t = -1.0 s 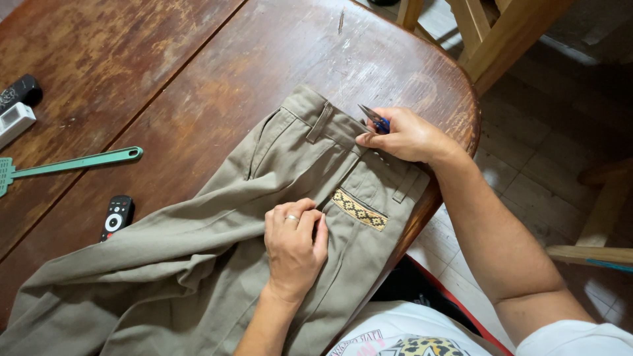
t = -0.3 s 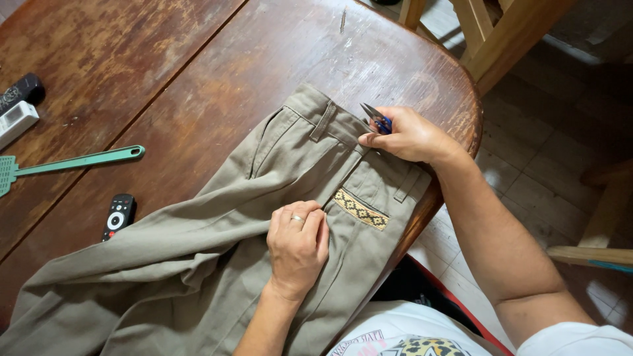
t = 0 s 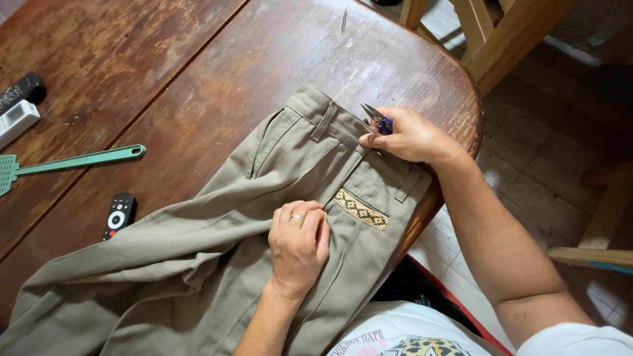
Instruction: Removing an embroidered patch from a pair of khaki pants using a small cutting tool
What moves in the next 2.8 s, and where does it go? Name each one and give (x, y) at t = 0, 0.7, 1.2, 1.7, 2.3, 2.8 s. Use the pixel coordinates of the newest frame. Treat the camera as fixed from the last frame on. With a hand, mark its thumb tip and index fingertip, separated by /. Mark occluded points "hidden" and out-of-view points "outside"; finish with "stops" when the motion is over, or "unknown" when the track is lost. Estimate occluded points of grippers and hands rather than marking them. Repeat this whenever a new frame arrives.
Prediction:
left hand: (321, 215)/(322, 217) (322, 218)/(323, 224) (316, 214)/(325, 196) (321, 192)/(322, 193) (328, 200)/(326, 200) (327, 198)/(323, 201)

